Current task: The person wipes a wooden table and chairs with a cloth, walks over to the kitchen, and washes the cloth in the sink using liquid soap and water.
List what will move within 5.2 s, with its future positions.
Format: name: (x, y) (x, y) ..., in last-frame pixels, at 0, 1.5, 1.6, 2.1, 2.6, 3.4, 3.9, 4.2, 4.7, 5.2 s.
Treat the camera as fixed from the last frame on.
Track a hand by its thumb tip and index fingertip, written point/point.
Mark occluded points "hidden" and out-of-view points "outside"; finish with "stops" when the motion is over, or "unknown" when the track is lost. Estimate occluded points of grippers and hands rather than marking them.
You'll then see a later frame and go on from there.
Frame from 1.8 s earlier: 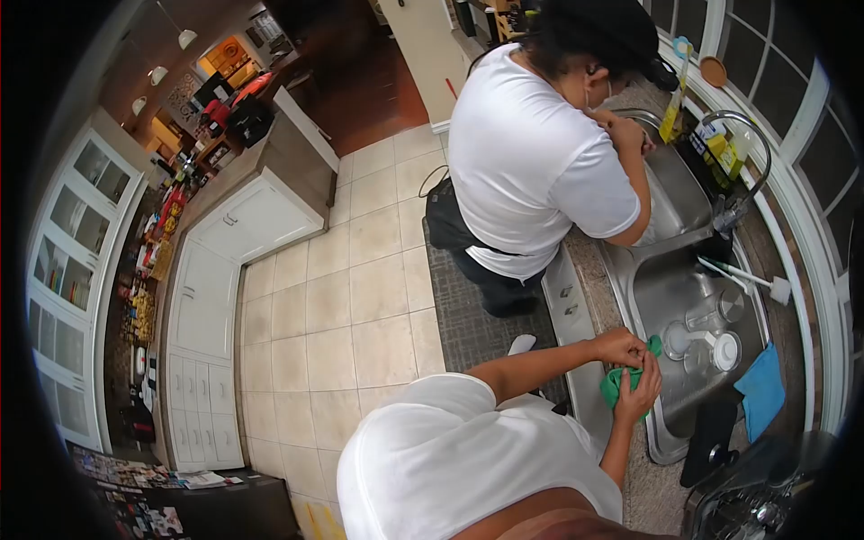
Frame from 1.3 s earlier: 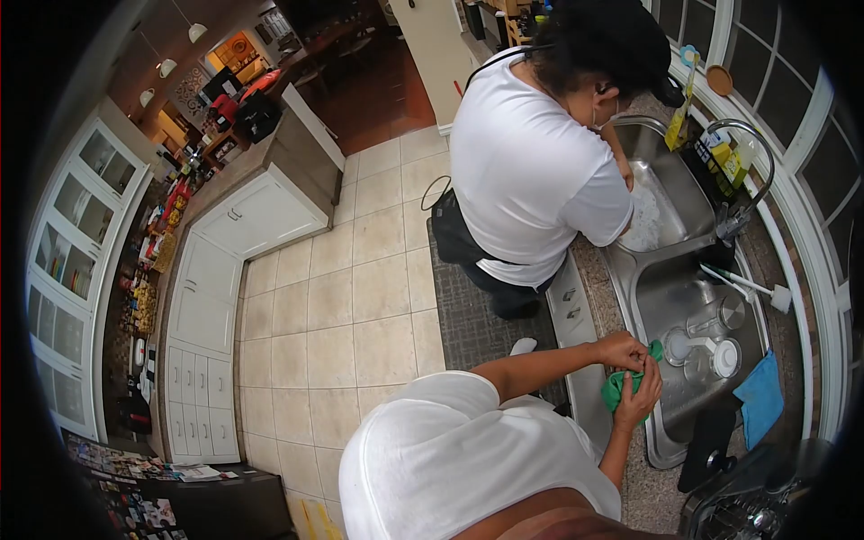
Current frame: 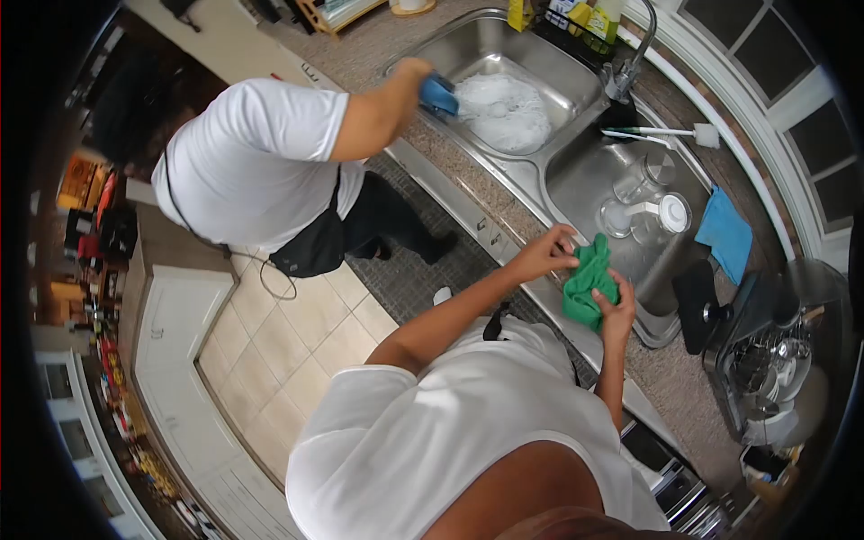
green cloth: (590, 285) (407, 82) (421, 66) (497, 62) (545, 59) (532, 70) (531, 83) stops
left hand: (574, 263)/(574, 236) (403, 55)/(420, 56) (416, 41)/(433, 44) (508, 38)/(519, 45) (563, 45)/(572, 42) (551, 56)/(554, 68) (567, 50)/(564, 65) (563, 33)/(562, 51) (552, 31)/(561, 37) (555, 39)/(554, 52)
right hand: (595, 294)/(610, 271) (604, 66)/(609, 75) (604, 67)/(610, 77) (548, 28)/(543, 28) (577, 56)/(583, 59) (542, 41)/(551, 49) (603, 71)/(609, 70) (634, 88)/(639, 97) outside outside

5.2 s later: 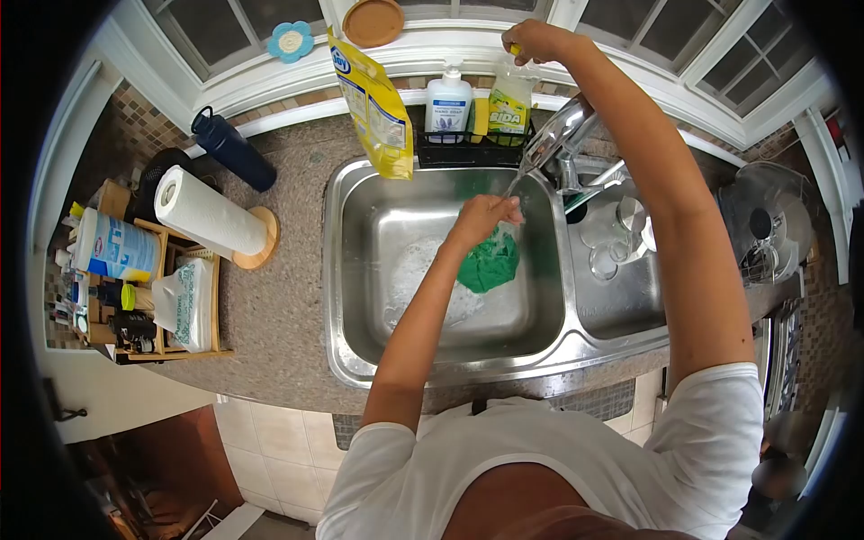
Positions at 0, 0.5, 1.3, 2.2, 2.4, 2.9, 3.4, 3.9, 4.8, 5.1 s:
yellow dish soap bottle: (510, 97) (536, 47) (590, 296) (509, 308) (507, 306) (511, 308) stops
left hand: (515, 202)/(516, 214) (498, 200)/(503, 192) (613, 214)/(620, 187) (572, 201)/(578, 194) (571, 201)/(576, 195) (594, 195)/(604, 188) (596, 199)/(610, 194) (562, 196)/(562, 163) (513, 176)/(507, 168) (498, 197)/(501, 197)
right hand: (520, 65)/(516, 52) (564, 7)/outside (626, 281)/(638, 266) (526, 318)/(531, 302) (524, 316)/(528, 299) (525, 316)/(529, 299) (524, 316)/(531, 297) (587, 240)/(598, 226) (580, 194)/(587, 184) (569, 199)/(577, 186)

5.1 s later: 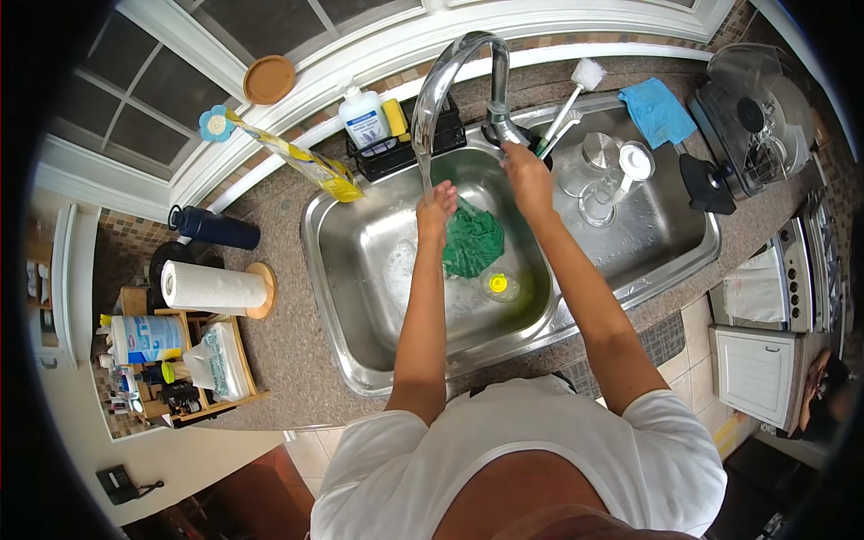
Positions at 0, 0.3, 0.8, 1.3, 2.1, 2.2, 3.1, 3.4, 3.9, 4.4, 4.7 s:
yellow dish soap bottle: (499, 286) (499, 286) (499, 286) (499, 286) (499, 286) (499, 286) (499, 286) (498, 285) (505, 284) (519, 254) (543, 265)
left hand: (441, 185)/(447, 183) (440, 203)/(449, 201) (436, 206)/(445, 202) (443, 191)/(448, 186) (437, 178)/(447, 173) (440, 177)/(448, 172) (410, 225)/(409, 220) (465, 264)/(462, 238) (504, 297)/(493, 267) (483, 235)/(482, 222) (495, 272)/(488, 254)
right hand: (505, 163)/(509, 146) (500, 158)/(516, 136) (525, 136)/(521, 142) (519, 135)/(515, 139) (509, 128)/(509, 138) (511, 128)/(509, 139) (520, 205)/(529, 184) (494, 308)/(499, 271) (490, 294)/(495, 254) (501, 270)/(517, 252) (527, 283)/(545, 254)

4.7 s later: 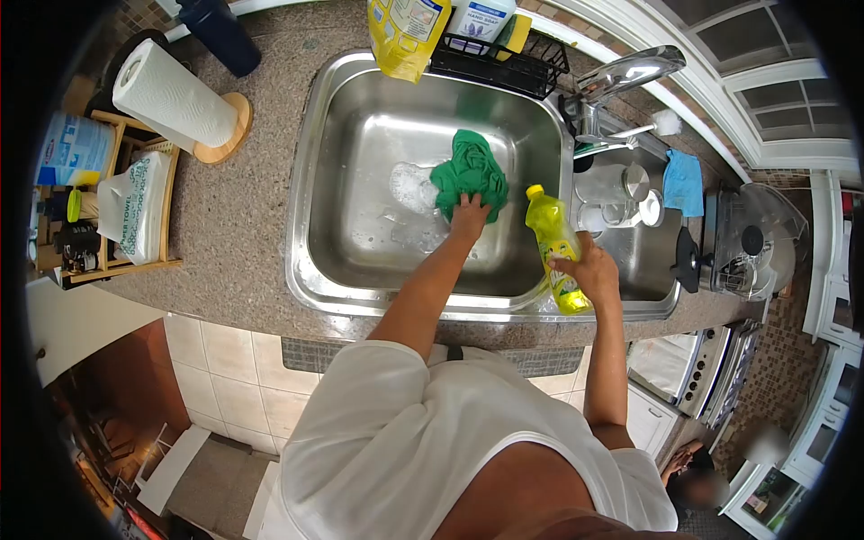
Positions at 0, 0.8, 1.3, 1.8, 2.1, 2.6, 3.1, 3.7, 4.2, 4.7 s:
green cloth: (470, 175) (493, 215) (484, 214) (479, 211) (479, 215) (469, 217) (468, 219) (463, 223) stops
yellow dish soap bottle: (558, 250) (544, 277) (538, 279) (533, 280) (540, 280) (532, 282) (537, 283) (536, 285) (537, 273) (603, 184)
left hand: (483, 227)/(485, 206) (500, 188)/(494, 190) (477, 219)/(483, 203) (469, 221)/(482, 192) (481, 218)/(483, 201) (475, 195)/(475, 191) (455, 207)/(461, 193) (452, 219)/(455, 202) stops
right hand: (555, 262)/(579, 244) (543, 288)/(562, 262) (535, 287)/(557, 264) (532, 287)/(550, 262) (536, 287)/(555, 264) (533, 289)/(551, 268) (535, 286)/(554, 266) (535, 290)/(549, 269) (542, 290)/(544, 266) (618, 204)/(622, 173)

